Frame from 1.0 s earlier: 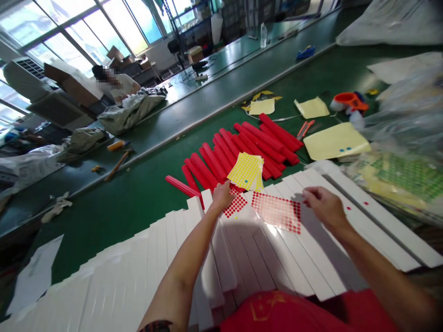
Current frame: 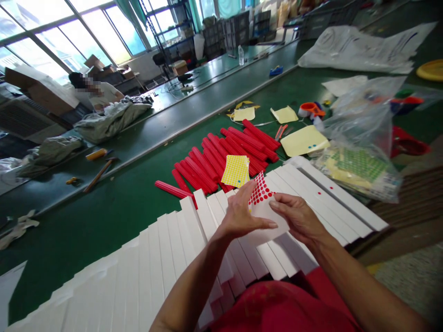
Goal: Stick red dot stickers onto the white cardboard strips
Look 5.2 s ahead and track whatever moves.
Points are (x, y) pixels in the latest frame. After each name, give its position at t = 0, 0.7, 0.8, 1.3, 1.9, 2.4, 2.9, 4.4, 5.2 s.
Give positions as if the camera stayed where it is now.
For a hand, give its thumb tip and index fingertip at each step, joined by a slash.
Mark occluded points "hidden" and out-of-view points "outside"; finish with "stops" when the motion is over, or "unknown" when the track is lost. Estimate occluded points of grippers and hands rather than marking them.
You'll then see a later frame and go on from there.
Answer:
sheet of large red dot stickers: (264, 205) (266, 182) (266, 187) (272, 204) (272, 195) (275, 197) (281, 201) (278, 206) (287, 207)
left hand: (278, 228)/(259, 183) (250, 193)/(263, 202) (250, 188)/(261, 192) (260, 192)/(268, 187) (276, 210)/(260, 190) (274, 207)/(274, 207) (279, 207)/(279, 212) (268, 189)/(265, 194) (245, 163)/(247, 168)
right hand: (271, 204)/(270, 205) (272, 204)/(273, 197) (267, 210)/(267, 202) (310, 203)/(284, 202) (280, 198)/(277, 195) (277, 202)/(277, 198) (282, 200)/(280, 192) (276, 201)/(275, 196) (288, 200)/(285, 198)

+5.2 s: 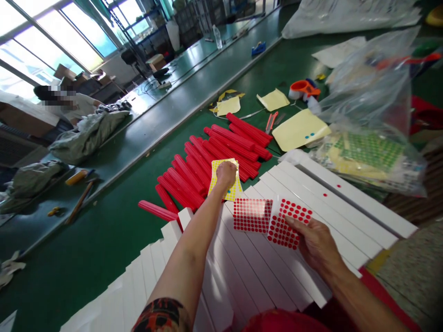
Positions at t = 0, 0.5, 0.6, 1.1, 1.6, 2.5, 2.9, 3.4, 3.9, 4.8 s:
sheet of large red dot stickers: (288, 222) (288, 218) (288, 218) (288, 218) (299, 219) (310, 232) (309, 233) (331, 246) (380, 264) (375, 254)
left hand: (233, 169)/(235, 174) (232, 166)/(233, 170) (232, 166)/(232, 170) (236, 168)/(232, 163) (267, 200)/(268, 207) (284, 225)/(278, 211) (281, 219)/(283, 217) (291, 211)/(292, 212) (307, 198)/(310, 201) (261, 205)/(250, 194)
right hand: (287, 219)/(283, 213) (286, 216)/(285, 209) (286, 216)/(285, 210) (286, 216)/(286, 208) (297, 216)/(293, 209) (293, 231)/(294, 221) (292, 234)/(295, 224) (318, 243)/(322, 237) (361, 258)/(367, 253) (350, 249)/(366, 252)

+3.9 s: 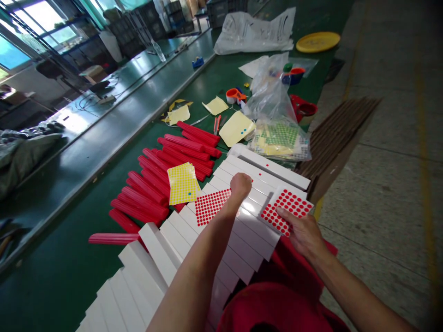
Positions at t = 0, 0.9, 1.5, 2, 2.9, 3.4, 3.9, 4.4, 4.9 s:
sheet of large red dot stickers: (286, 211) (281, 205) (260, 206) (268, 201) (266, 196) (250, 206) (247, 207) (249, 204) (245, 210)
sheet of small red dot stickers: (213, 207) (213, 207) (213, 207) (213, 207) (213, 207) (224, 206) (223, 202) (196, 193) (166, 182)
stack of yellow dot sticker sheets: (183, 184) (183, 184) (187, 184) (183, 165) (225, 137) stops
left hand: (248, 181)/(251, 182) (216, 197)/(206, 190) (179, 184)/(170, 183) (175, 161)/(172, 163) (191, 186)/(193, 191) (201, 204)/(190, 201) (200, 196)/(198, 194) unknown
right hand: (276, 212)/(281, 207) (268, 207)/(278, 206) (250, 212)/(258, 207) (259, 203)/(261, 203) (258, 202)/(262, 198) (240, 214)/(246, 207) (238, 217)/(245, 207) (239, 212)/(245, 205) (235, 216)/(242, 216)

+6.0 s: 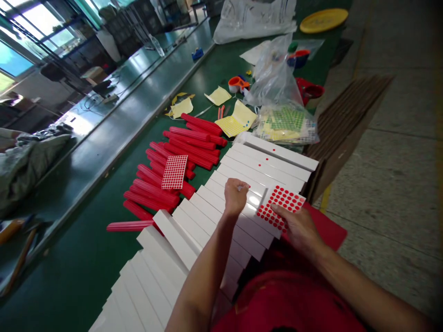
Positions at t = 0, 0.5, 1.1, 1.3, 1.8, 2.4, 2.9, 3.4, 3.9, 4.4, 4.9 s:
sheet of large red dot stickers: (280, 207) (292, 205) (289, 197) (286, 198) (281, 196) (280, 193) (274, 196) (275, 196) (268, 197) (263, 203) (265, 207)
left hand: (245, 186)/(246, 188) (252, 173)/(255, 177) (262, 186)/(261, 193) (264, 195)/(263, 197) (247, 184)/(249, 187) (247, 184)/(246, 188) (252, 195)/(251, 198) (241, 192)/(241, 192) (246, 203)/(247, 206) (239, 208)/(242, 212) (236, 204)/(238, 208)
right hand: (270, 206)/(272, 205) (283, 204)/(288, 201) (280, 194)/(283, 194) (276, 194)/(280, 197) (271, 194)/(276, 196) (269, 192)/(276, 193) (263, 196)/(273, 202) (264, 196)/(274, 197) (257, 199)/(266, 200) (252, 203)/(263, 209) (254, 206)/(264, 209)

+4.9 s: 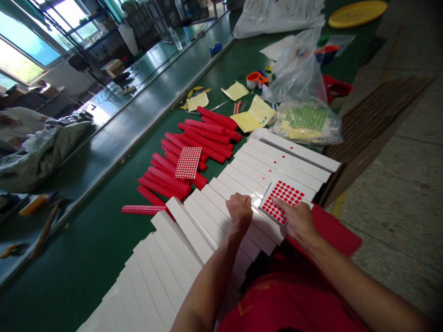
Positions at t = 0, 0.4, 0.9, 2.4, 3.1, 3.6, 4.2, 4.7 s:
sheet of large red dot stickers: (281, 202) (282, 201) (264, 204) (236, 223) (230, 225) (231, 226) (234, 230) (235, 237)
left hand: (248, 199)/(250, 202) (248, 198)/(236, 192) (254, 213)/(248, 197) (230, 228)/(217, 208) (226, 226)/(218, 213) (225, 225)/(219, 213) (224, 218)/(220, 211) (234, 213)/(237, 213)
right hand: (270, 201)/(280, 204) (271, 199)/(280, 203) (253, 206)/(260, 208) (240, 217)/(245, 209) (236, 219)/(239, 216) (234, 219)/(237, 219) (237, 221)/(241, 227) (236, 226)/(252, 234)

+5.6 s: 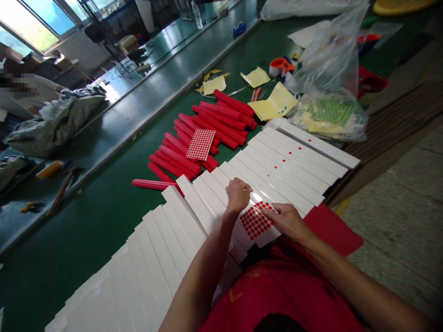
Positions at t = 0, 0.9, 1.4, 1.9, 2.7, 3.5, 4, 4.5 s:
sheet of large red dot stickers: (257, 220) (255, 220) (252, 219) (252, 218) (248, 219) (244, 221) stops
left hand: (248, 188)/(251, 192) (254, 199)/(255, 199) (237, 194)/(239, 197) (240, 197)/(240, 204) (226, 199)/(228, 202) (233, 206)/(235, 211) (225, 207)/(228, 210) (218, 204)/(220, 210)
right hand: (261, 211)/(265, 219) (256, 209)/(257, 215) (255, 209)/(258, 217) (255, 208)/(256, 215) (250, 208)/(253, 216) (244, 210)/(248, 218) (241, 213)/(246, 220) (246, 211)/(252, 220)

